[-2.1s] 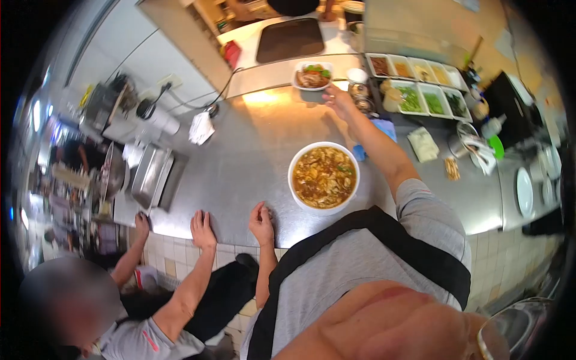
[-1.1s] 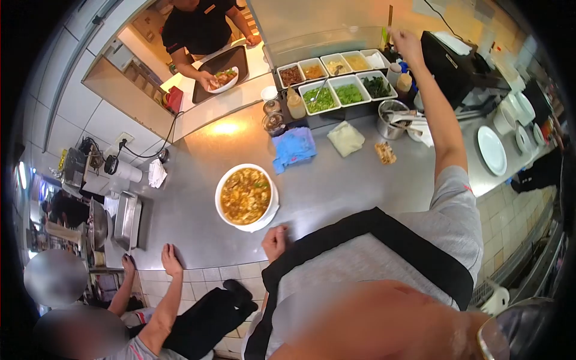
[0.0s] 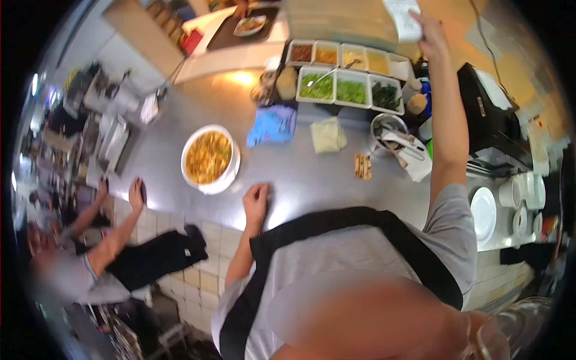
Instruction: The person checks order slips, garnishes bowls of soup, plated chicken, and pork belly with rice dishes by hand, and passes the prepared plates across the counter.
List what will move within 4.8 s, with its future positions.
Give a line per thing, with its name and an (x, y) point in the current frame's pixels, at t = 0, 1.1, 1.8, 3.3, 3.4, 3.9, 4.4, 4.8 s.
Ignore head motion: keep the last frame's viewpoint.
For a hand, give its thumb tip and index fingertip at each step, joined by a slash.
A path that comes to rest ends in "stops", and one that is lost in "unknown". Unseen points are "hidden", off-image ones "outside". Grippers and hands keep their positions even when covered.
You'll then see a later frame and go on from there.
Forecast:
white paper order slip: (404, 20) (155, 174) hidden hidden hidden hidden hidden hidden
stack of order slips on a spike: (150, 108) (150, 108) (155, 106) (144, 133) (145, 146) (141, 179) (147, 179) (148, 178)
left hand: (267, 187)/(268, 186) (152, 177)/(149, 165) (152, 105)/(150, 102) (147, 142)/(149, 142) (148, 157)/(149, 158) (146, 189)/(150, 189) (154, 184)/(156, 185) (157, 185)/(159, 185)
right hand: (410, 11)/(404, 9) (169, 155)/(168, 143) (265, 153)/(269, 144) (254, 141)/(257, 133) (206, 136)/(204, 128) (149, 191)/(146, 186) (152, 178)/(154, 177) (153, 177)/(155, 176)

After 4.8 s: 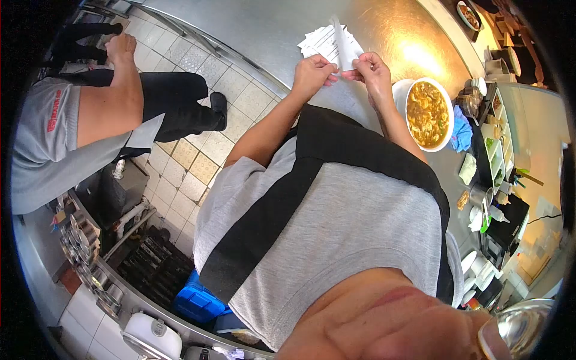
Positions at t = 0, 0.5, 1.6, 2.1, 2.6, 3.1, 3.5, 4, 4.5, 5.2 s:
stack of order slips on a spike: (331, 47) (326, 45) hidden hidden hidden hidden hidden outside stops
wooden clothespins: hidden hidden hidden hidden hidden (410, 226) (409, 227) (402, 236) (482, 205) hidden
left hand: (336, 67)/(334, 68) (315, 52)/(311, 44) (354, 134)/(352, 127) (361, 169)/(361, 159) (355, 186)/(352, 178) (355, 186)/(354, 177) (355, 186)/(358, 173) (367, 195)/(378, 184) (373, 110)/(374, 109) (368, 103)/(366, 99)
right hand: (355, 60)/(356, 61) (345, 70)/(343, 60) (429, 206)/(435, 206) (404, 229)/(402, 226) (416, 239)/(411, 221) (411, 234)/(407, 227) (408, 232)/(407, 228) (402, 240)/(402, 239) (481, 212)/(482, 210) (489, 147)/(494, 142)

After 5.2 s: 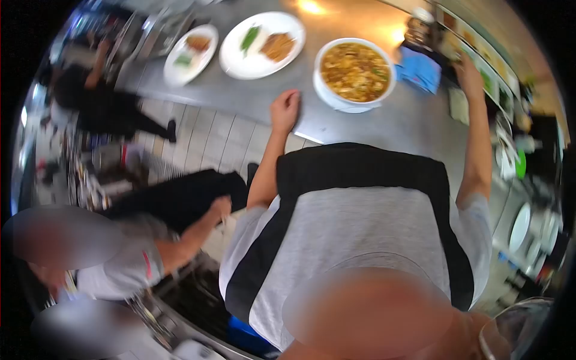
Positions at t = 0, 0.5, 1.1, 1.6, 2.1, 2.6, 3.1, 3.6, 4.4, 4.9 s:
white plate of pork belly, rice and green beans: (263, 45) (263, 45) (267, 46) (264, 46) (263, 46) (295, 17) (294, 32) (281, 42) stops
seasoning shaker with a dark end: hidden hidden hidden hidden hidden hidden (458, 65) (459, 64) (312, 8) (291, 22)
left hand: (296, 95)/(295, 92) (256, 82)/(248, 83) (236, 44)/(228, 38) (213, 32)/(214, 37) (234, 73)/(240, 71) (271, 40)/(275, 38) (267, 56)/(263, 51) (241, 120)/(240, 115) (185, 87)/(184, 88) (190, 84)/(186, 80)
right hand: (455, 63)/(457, 54) (438, 114)/(439, 113) (439, 111)/(440, 109) (440, 110)/(442, 109) (442, 112)/(444, 111) (442, 109)/(443, 110) (472, 60)/(474, 53) (456, 41)/(454, 34) (311, 16)/(311, 6) (299, 22)/(299, 19)

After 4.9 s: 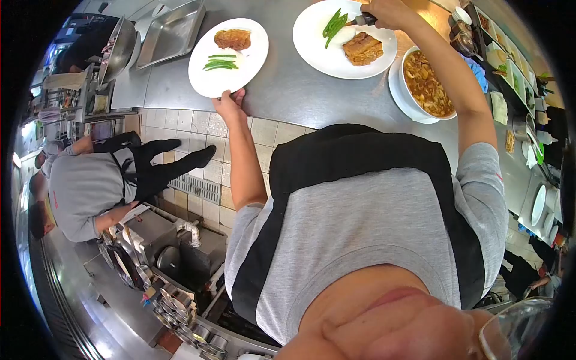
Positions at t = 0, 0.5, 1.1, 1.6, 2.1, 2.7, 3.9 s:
white plate of chicken, rice and green beans: (229, 58) (249, 56) stops
seasoning shaker with a dark end: (364, 19) (362, 18) (316, 18) (257, 44) (252, 48) (303, 16) (475, 97)
left hand: (228, 90)/(219, 86) (258, 88)/(243, 85) (223, 94)/(204, 99) (228, 92)/(205, 96) (228, 92)/(206, 95) (268, 54)/(268, 52) (239, 100)/(238, 97)
right hand: (376, 21)/(373, 17) (373, 17)/(372, 14) (311, 20)/(302, 8) (254, 39)/(257, 34) (245, 45)/(239, 41) (285, 9)/outside (479, 97)/(476, 75)

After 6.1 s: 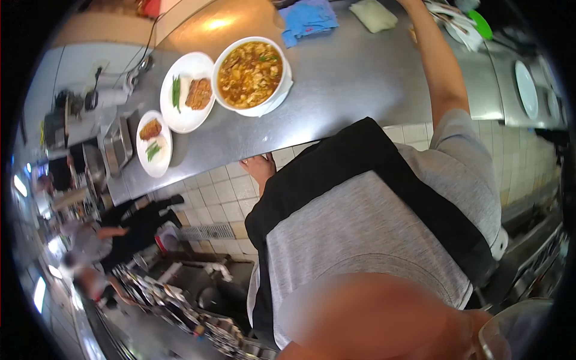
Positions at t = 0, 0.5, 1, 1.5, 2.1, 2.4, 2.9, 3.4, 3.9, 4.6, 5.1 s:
large white bowl of soup on a saucer: (250, 75) (250, 75) (250, 75) (250, 75) (250, 75) (250, 75) (250, 75) (249, 77) (249, 77) (249, 62) (252, 61)
sliding rack of wooden clothespins: hidden (353, 131) (353, 140) (348, 144) (344, 146) (341, 148) (334, 147) hidden hidden hidden hidden
wooden clothespin: hidden hidden hidden (394, 129) (382, 141) (385, 138) (360, 117) (299, 73) (281, 50) stops
blue cloth: (307, 19) (307, 19) (307, 19) (307, 19) (307, 19) (307, 19) (307, 19) (307, 19) (299, 20) (339, 16) (344, 17)
left hand: (261, 146)/(251, 142) (287, 158)/(279, 148) (285, 173)/(278, 156) (285, 174)/(278, 156) (285, 174)/(278, 156) (283, 172)/(276, 155) (279, 167)/(275, 153) (223, 104)/(228, 101) (224, 102)/(239, 103) (234, 91)/(246, 89) (204, 96)/(212, 88)
right hand: outside (437, 144)/(439, 142) (417, 141)/(400, 123) (412, 143)/(395, 129) (387, 146)/(384, 142) (395, 141)/(393, 137) (389, 102)/(387, 93) (320, 50)/(315, 50) (301, 31)/(295, 24) (336, 30)/(329, 21) (290, 63)/(289, 65)

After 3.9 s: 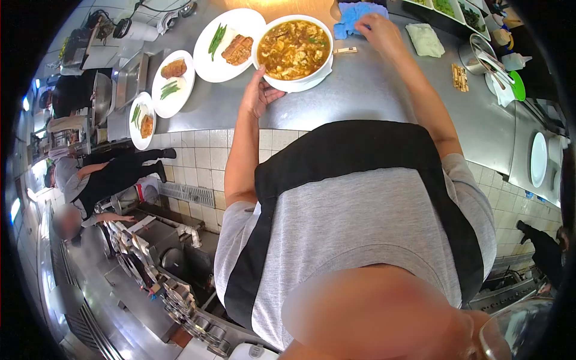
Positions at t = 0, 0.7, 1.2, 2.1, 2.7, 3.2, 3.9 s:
large white bowl of soup on a saucer: (293, 51) (299, 38) (300, 39) (267, 14) outside outside outside
blue cloth: (357, 19) (394, 29) (398, 32) stops
left hand: (262, 66)/(273, 73) (274, 59)/(285, 63) (240, 56)/(250, 51) (246, 33)/(262, 38) outside outside (193, 100)/(195, 102)
right hand: (357, 29)/(353, 21) (388, 41)/(384, 30) (335, 54)/(333, 56) (306, 13)/(302, 13) (337, 60)/(332, 42) (335, 57)/(330, 40) (281, 27)/(283, 23)

